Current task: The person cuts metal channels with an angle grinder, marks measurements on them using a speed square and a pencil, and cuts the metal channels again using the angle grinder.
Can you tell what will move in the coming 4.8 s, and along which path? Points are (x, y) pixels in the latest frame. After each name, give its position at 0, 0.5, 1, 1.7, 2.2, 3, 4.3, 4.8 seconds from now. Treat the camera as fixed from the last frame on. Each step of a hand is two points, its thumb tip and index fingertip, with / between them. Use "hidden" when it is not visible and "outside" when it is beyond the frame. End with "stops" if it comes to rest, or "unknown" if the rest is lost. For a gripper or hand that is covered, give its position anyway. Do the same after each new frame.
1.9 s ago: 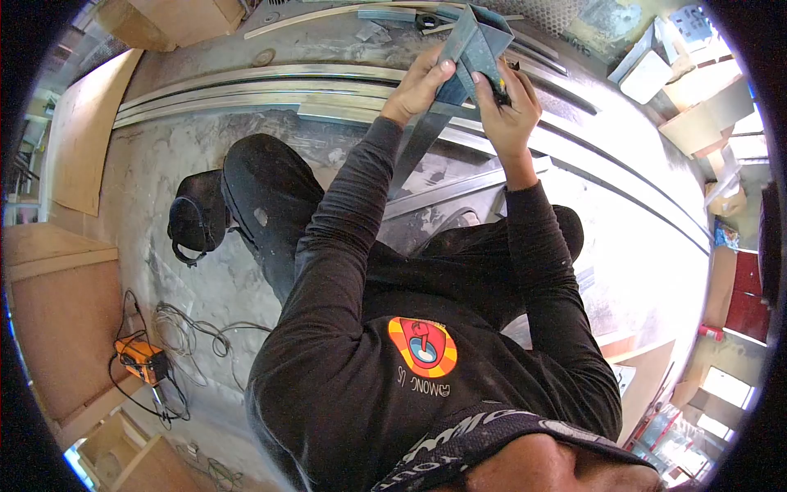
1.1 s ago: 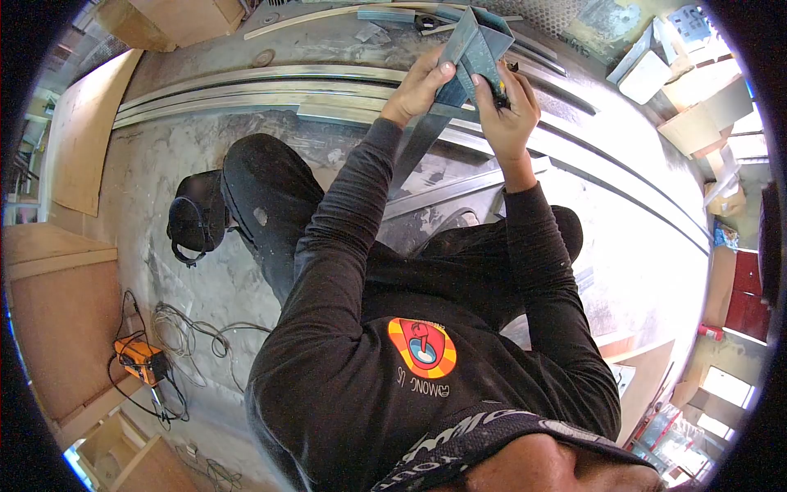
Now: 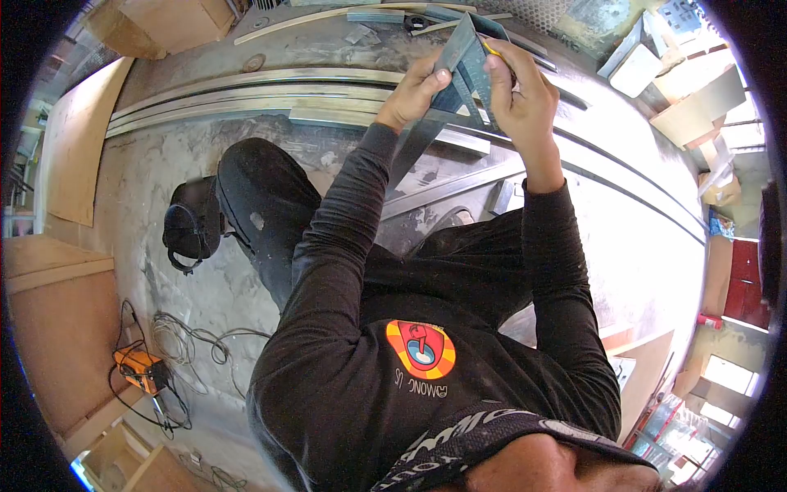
short yellow pencil: (493, 50) (494, 54) (493, 52) (497, 58) (499, 62) (497, 62) (490, 73) (491, 83)
left hand: (450, 73)/(463, 47) (451, 75)/(461, 49) (451, 75)/(463, 49) (455, 78)/(468, 56) (452, 69)/(462, 45) (448, 68)/(461, 45) (440, 68)/(454, 44) (431, 65)/(446, 44)
right hand: (489, 60)/(490, 43) (492, 64)/(492, 48) (489, 60)/(491, 45) (504, 70)/(504, 54) (471, 82)/(491, 64) (474, 79)/(489, 62) (491, 79)/(490, 64) (495, 90)/(493, 76)

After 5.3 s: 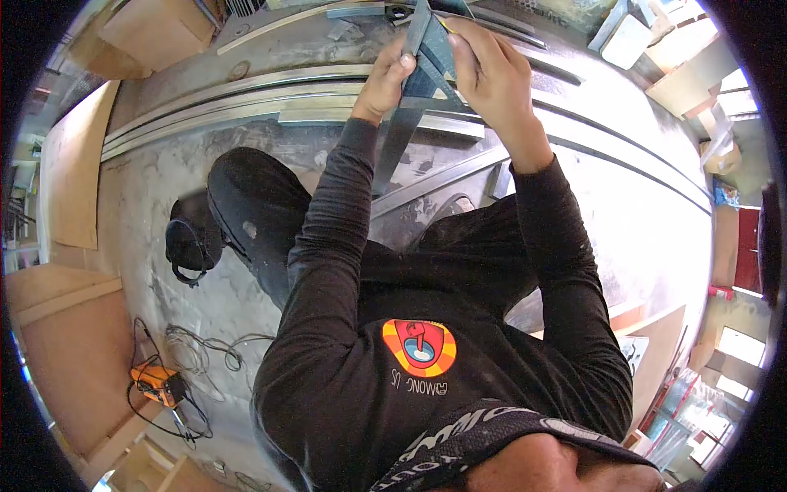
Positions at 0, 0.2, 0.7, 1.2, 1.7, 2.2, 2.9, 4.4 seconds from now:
rectangular metal channel: (411, 108) (405, 102) (407, 94) (417, 54) (509, 104) (464, 202) (465, 185) (454, 197)
triangular metal speed square: (434, 65) (428, 63) (435, 82) (559, 97) (619, 243) (510, 194) (497, 194) (494, 190)
short yellow pencil: (446, 30) hidden hidden hidden hidden (497, 212) (540, 177) (540, 179)
left hand: (414, 59)/(432, 35) (402, 54)/(421, 34) (395, 76)/(415, 43) (413, 28)/(413, 25) (597, 110)/(526, 102) (502, 161)/(500, 184) (490, 205)/(480, 172) (482, 171)/(463, 196)
right hand: (453, 39)/(449, 24) (481, 81)/(468, 67) (454, 86)/(460, 82) (576, 107)/(572, 100) (598, 242)/(609, 250) (498, 224)/(501, 220) (511, 185)/(532, 177) (517, 183)/(534, 176)

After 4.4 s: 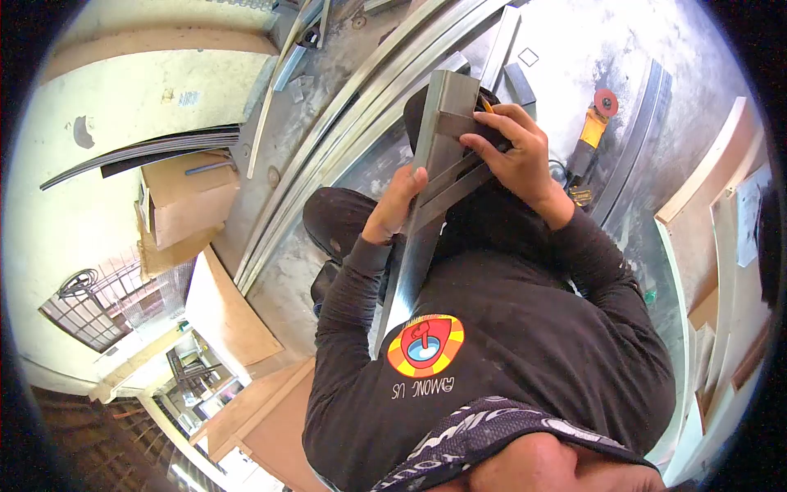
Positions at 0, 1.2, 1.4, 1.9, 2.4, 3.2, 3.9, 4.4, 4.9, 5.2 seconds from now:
rectangular metal channel: (428, 199) (434, 195) (433, 193) (433, 193) (434, 195) (435, 194) (431, 196) (424, 206) (433, 227) (443, 232)
triangular metal speed square: (455, 164) (460, 160) (459, 158) (456, 157) (455, 161) (457, 160) (458, 156) (464, 157) (609, 94) (569, 105)
short yellow pencil: (488, 108) (492, 111) (490, 108) (487, 103) hidden hidden hidden hidden (566, 126) (600, 144)
left hand: (421, 169)/(449, 176) (432, 176)/(447, 177) (430, 173)/(449, 175) (427, 172)/(448, 175) (430, 172)/(446, 178) (429, 167)/(446, 173) (421, 165)/(444, 176) (401, 174)/(449, 178) (411, 188)/(458, 201) (444, 191)/(451, 205)
right hand: (468, 138)/(479, 114) (471, 143)/(483, 117) (470, 141)/(480, 115) (473, 134)/(482, 112) (470, 115)/(462, 103) (473, 115)/(461, 103) (506, 117)/(499, 111) (506, 141)/(515, 136) (594, 129)/(573, 125) (587, 154)/(572, 136)

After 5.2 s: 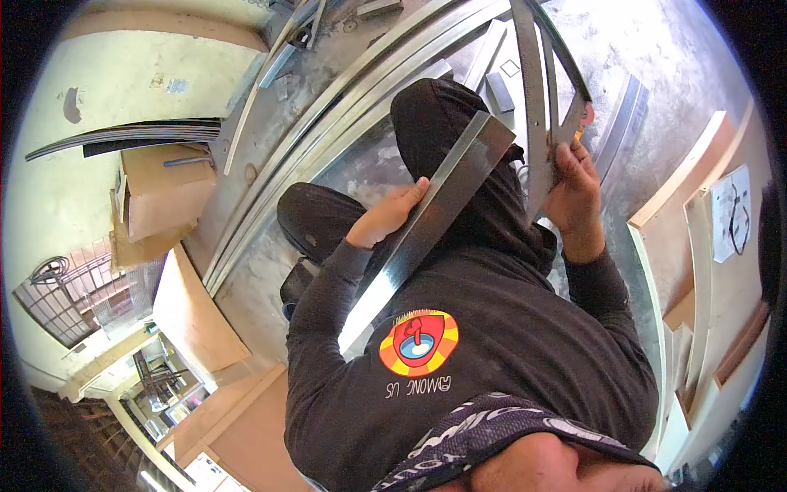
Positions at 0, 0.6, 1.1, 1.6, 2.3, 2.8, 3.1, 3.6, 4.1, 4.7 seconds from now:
rectangular metal channel: (422, 225) (418, 235) (418, 235) (415, 240) (403, 221) (385, 208) stops
triangular metal speed square: (550, 98) (481, 193) (443, 182) (450, 189) (437, 190) (431, 192) (429, 176) stops
short yellow pencil: (578, 134) hidden hidden (516, 115) (520, 128) (524, 173) (530, 167) (536, 185) stops
left hand: (424, 184)/(429, 200) (413, 224)/(414, 220) (378, 181)/(361, 168) (465, 259)/(354, 211) (399, 235)/(384, 160) (420, 234)/(420, 148) (422, 220)/(415, 169) (425, 219)/(415, 179) stops
right hand: (566, 142)/(551, 127) (527, 211)/(521, 203) (507, 154)/(507, 141) (505, 154)/(509, 121) (510, 168)/(516, 140) (503, 213)/(519, 186) (506, 204)/(520, 179) (515, 199)/(526, 187) stops

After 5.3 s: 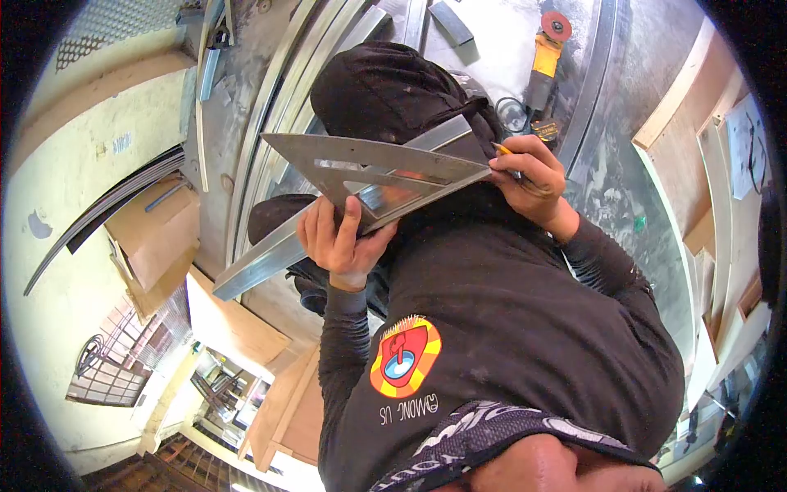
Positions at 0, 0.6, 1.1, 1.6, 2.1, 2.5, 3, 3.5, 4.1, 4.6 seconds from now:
short yellow pencil: (504, 150) (505, 151) (505, 152) (454, 152) (445, 156) (443, 152) (462, 156) (453, 155) (453, 153) (466, 158)
left hand: (390, 212)/(355, 192) (393, 214)/(358, 202) (393, 214)/(360, 203) (395, 218)/(361, 204) stops
right hand: (487, 170)/(494, 161) (487, 170)/(493, 160) (489, 169)/(493, 159) (480, 156)/(469, 140) (466, 167)/(459, 156) (474, 166)/(456, 151) (490, 166)/(471, 153) (485, 167)/(464, 152) (484, 163)/(469, 151) (497, 170)/(481, 156)

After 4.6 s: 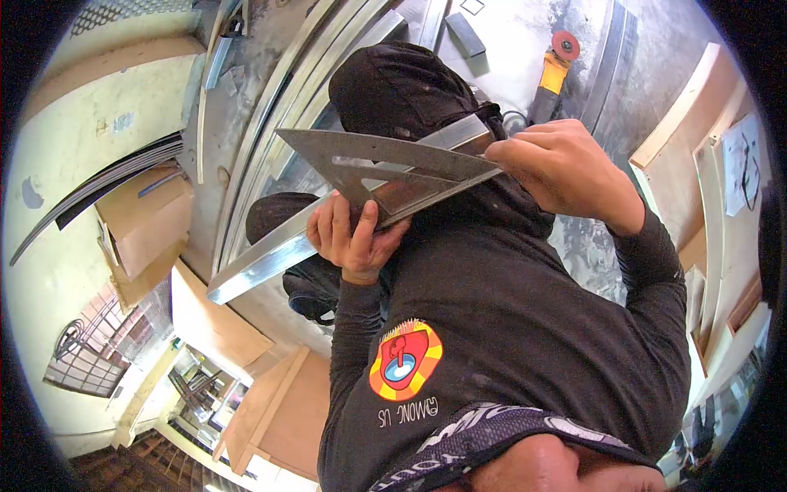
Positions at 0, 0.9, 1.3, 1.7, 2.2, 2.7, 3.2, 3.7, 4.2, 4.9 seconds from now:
rectangular metal channel: (350, 210) (353, 210) (352, 207) (353, 204) (352, 203) (336, 216) (350, 202) (362, 210) (363, 213) (371, 228)
triangular metal speed square: (385, 172) (385, 175) (385, 175) (386, 170) (376, 185) (407, 200) (584, 198) (603, 135) (576, 111) (570, 110)
short yellow pencil: (484, 156) (463, 156) (468, 152) (494, 139) (523, 124) hidden hidden hidden hidden hidden
left hand: (406, 217)/(373, 200) (408, 218)/(379, 205) (407, 217)/(376, 202) (403, 214)/(372, 199) (380, 236)/(350, 231) (403, 289)/(370, 266) (354, 217)/(348, 182) (351, 221)/(346, 185) (356, 224)/(346, 194) (383, 233)/(359, 208)
right hand: (514, 170)/(500, 155) (490, 170)/(477, 155) (498, 164)/(483, 152) (555, 176)/(543, 167) (527, 151)/(522, 136) (492, 213)/(487, 202) (566, 202)/(566, 182) (592, 171)/(588, 171) (567, 158)/(565, 167) (563, 158)/(560, 164)

